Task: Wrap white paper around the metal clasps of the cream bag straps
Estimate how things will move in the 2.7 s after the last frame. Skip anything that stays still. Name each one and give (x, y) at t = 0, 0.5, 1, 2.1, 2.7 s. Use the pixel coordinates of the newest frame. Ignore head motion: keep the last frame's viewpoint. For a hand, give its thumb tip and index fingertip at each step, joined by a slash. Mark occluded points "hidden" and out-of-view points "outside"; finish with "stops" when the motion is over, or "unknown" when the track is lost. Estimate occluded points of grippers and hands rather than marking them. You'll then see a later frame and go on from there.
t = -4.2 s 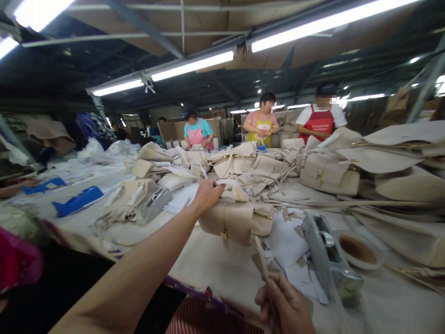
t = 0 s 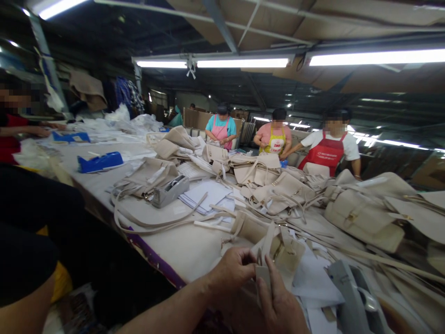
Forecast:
tan cardboard strip: (263, 280) (267, 281) (267, 282) (265, 298) (264, 295)
left hand: (260, 269)/(258, 270) (259, 277)/(267, 277) (260, 269)/(263, 270) (257, 278)/(257, 279) (255, 273)/(255, 279)
right hand: (261, 276)/(264, 256) (266, 287)/(258, 270) (266, 286)/(262, 287) (265, 270)/(263, 277) (267, 279)/(263, 278)

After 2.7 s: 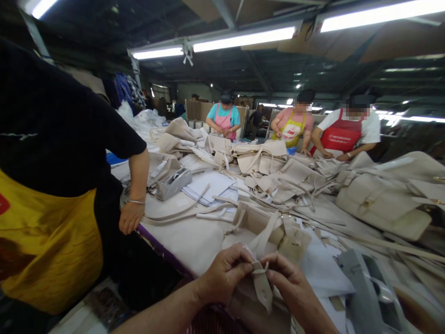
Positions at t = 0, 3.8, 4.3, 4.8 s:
cream handbag with straps: (266, 249) (259, 257) (256, 257) (253, 256)
left hand: (253, 265)/(253, 271) (232, 286)/(240, 270) unknown

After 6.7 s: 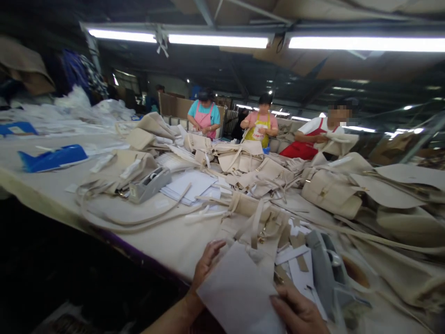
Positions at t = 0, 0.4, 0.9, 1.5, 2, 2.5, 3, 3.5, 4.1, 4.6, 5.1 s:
white tissue paper sheet: (240, 297) (235, 310) (243, 309) (238, 293) (234, 292) (232, 290) (233, 283) (237, 276) (242, 296) (256, 288) (228, 305)
white tissue paper sheet: hidden hidden hidden hidden hidden hidden hidden hidden hidden (265, 283) (290, 238)
left hand: (226, 256)/(229, 245) (220, 291)/(225, 285) (223, 284)/(223, 281) (220, 270)/(219, 269) (218, 265)/(217, 264) (214, 264)/(216, 264) (213, 264)/(215, 264) (217, 255)/(215, 233) (244, 265)/(244, 267) (223, 248)/(223, 254) (217, 245)/(218, 249)
right hand: (274, 293)/(271, 302) (258, 299)/(257, 309) (276, 303)/(279, 315) (279, 288)/(280, 302) unknown

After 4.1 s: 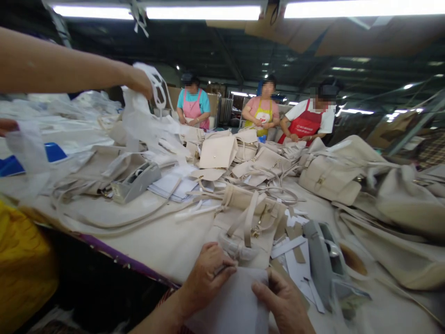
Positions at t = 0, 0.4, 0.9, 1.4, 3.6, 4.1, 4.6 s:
white tissue paper sheet: (233, 302) (248, 291) (219, 309) (218, 328) outside (230, 314) (233, 302)
white tissue paper sheet: hidden (258, 286) (286, 232) (300, 204) (294, 211) hidden hidden
left hand: (234, 269)/(235, 271) (212, 250)/(213, 255) (207, 246)/(208, 250) (212, 253)/(213, 257) unknown
right hand: (254, 284)/(259, 291) (283, 266)/(286, 276) unknown

